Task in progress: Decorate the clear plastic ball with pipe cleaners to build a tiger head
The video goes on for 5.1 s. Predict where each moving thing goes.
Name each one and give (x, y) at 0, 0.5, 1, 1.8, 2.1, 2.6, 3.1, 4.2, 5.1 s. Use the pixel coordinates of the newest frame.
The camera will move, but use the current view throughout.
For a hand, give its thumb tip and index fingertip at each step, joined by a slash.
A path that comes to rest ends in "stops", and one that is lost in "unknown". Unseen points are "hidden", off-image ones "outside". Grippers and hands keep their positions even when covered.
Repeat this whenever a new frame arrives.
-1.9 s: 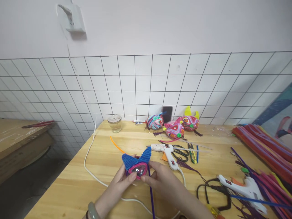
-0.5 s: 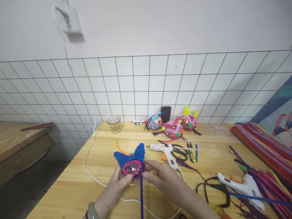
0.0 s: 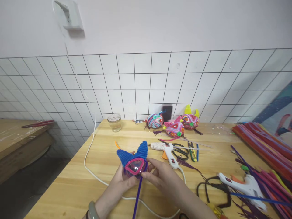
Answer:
clear plastic ball with blue ears: (136, 165) (136, 165) (135, 164) (136, 166) (137, 165) (139, 165) (140, 163) (146, 159) (143, 159)
purple pipe cleaner: (139, 190) (138, 191) (139, 190) (138, 191) (139, 190) (140, 188) (140, 185) (136, 178) (129, 176)
left hand: (134, 175)/(135, 153) (140, 181)/(138, 156) (140, 182)/(139, 159) (141, 180)/(139, 160) (139, 176)/(140, 159) (134, 172)/(140, 157) (136, 169)/(139, 153) (139, 177)/(137, 165) (136, 174)/(138, 178)
right hand: (141, 174)/(140, 169) (141, 173)/(139, 168) (142, 174)/(141, 171) (141, 178)/(140, 171) (141, 177)/(139, 167) (140, 171)/(139, 164) (141, 169)/(140, 161) (147, 157)/(145, 156) (142, 164)/(142, 157)

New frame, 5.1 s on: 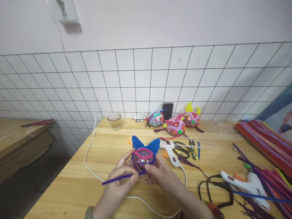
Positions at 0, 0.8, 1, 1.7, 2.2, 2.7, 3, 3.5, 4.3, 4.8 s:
clear plastic ball with blue ears: (144, 158) (143, 160) (143, 161) (142, 161) (140, 162) stops
purple pipe cleaner: (129, 176) (130, 170) (133, 170) (132, 171) (131, 171) (132, 172) (132, 171) (132, 173) stops
left hand: (137, 174)/(139, 178) (134, 171)/(136, 173) (133, 167)/(135, 168) (131, 164)/(129, 166) (130, 162)/(129, 164) (130, 162)/(129, 164) (130, 163)/(129, 166) (130, 164)/(128, 163) (130, 163)/(135, 156) (130, 162)/(136, 157)
right hand: (143, 163)/(143, 156) (140, 175)/(140, 159) (140, 176)/(140, 160) (139, 177)/(139, 160) (140, 177)/(137, 159) (140, 178)/(138, 160) (141, 177)/(138, 158) (141, 180)/(138, 159) stops

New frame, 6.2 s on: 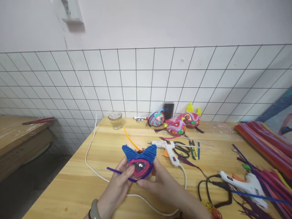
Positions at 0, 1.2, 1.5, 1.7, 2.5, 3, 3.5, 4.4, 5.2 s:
clear plastic ball with blue ears: (140, 166) (136, 163) (135, 163) (135, 162) (134, 159) (135, 161) (132, 160) (137, 163) (131, 158)
purple pipe cleaner: (128, 177) (122, 172) (120, 172) (120, 172) (119, 169) (121, 170) (117, 170) (122, 172) (117, 167)
short blue pipe cleaner: (199, 151) (199, 151) (196, 146) (204, 155) (214, 157) hidden hidden (208, 163) (208, 163)
short pink pipe cleaner: (170, 137) (170, 137) (170, 137) (170, 137) (170, 137) (170, 137) (166, 131) (143, 166) (154, 179)
left hand: (136, 165)/(138, 152) (138, 165)/(135, 154) (138, 166)/(134, 153) (139, 165)/(135, 152) (135, 160)/(133, 151) (137, 161)/(134, 152) (133, 160)/(132, 149) (140, 167)/(136, 152) (133, 158)/(129, 150)
right hand: (137, 183)/(138, 158) (196, 153)/(197, 152) (193, 153)/(195, 153) (198, 154)/(198, 155) (213, 159)/(215, 159) unknown

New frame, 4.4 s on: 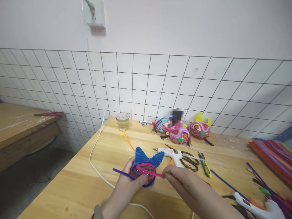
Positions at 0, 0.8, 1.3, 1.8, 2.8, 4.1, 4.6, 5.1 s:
clear plastic ball with blue ears: (145, 170) (138, 163) (138, 161) (143, 167) (149, 177) (149, 175) (150, 176) (150, 177)
purple pipe cleaner: (129, 176) (123, 171) (124, 170) (128, 174) (135, 184) (134, 182) (134, 183) (132, 182)
short blue pipe cleaner: (222, 179) (222, 179) (222, 179) hidden hidden (154, 169) (154, 170) (163, 180)
short pink pipe cleaner: (153, 174) (163, 191) (160, 208) stops
left hand: (148, 175)/(143, 157) (141, 163)/(136, 154) (140, 161)/(135, 153) (145, 168)/(139, 155) (155, 186)/(150, 162) (143, 166)/(145, 158) (145, 167)/(146, 160) (148, 171)/(147, 161)
right hand: (165, 174)/(171, 188) (175, 185)/(177, 196) (214, 167)/(218, 171) unknown

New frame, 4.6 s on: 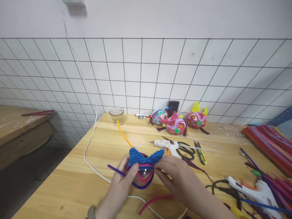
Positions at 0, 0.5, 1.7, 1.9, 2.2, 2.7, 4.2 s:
clear plastic ball with blue ears: (144, 170) (144, 171) (142, 169) (142, 168) (141, 168) (141, 168) (127, 155)
purple pipe cleaner: (128, 178) (126, 177) (126, 178) (126, 178) (126, 179) (125, 178) (118, 169)
short blue pipe cleaner: (147, 165) (157, 174) (152, 168) (152, 168) (152, 167) (151, 167) (158, 185)
left hand: (139, 162)/(140, 154) (142, 165)/(141, 155) (141, 164)/(139, 155) (141, 164)/(139, 155) (141, 165)/(139, 155) (139, 163)/(138, 155) (120, 150)/(127, 149)
right hand: (157, 168)/(154, 173) (153, 173)/(156, 177) (150, 164)/(154, 164) (150, 164)/(154, 164) (150, 167)/(154, 166) (149, 165)/(153, 166) (176, 160)/(178, 170)

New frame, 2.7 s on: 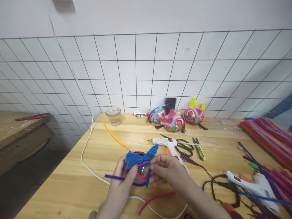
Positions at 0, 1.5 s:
clear plastic ball with blue ears: (138, 168) (124, 155)
purple pipe cleaner: (122, 179) (115, 170)
short blue pipe cleaner: (149, 166) (157, 184)
left hand: (136, 163)/(136, 155) (117, 151)/(124, 150)
right hand: (146, 165)/(150, 166) (174, 157)/(176, 167)

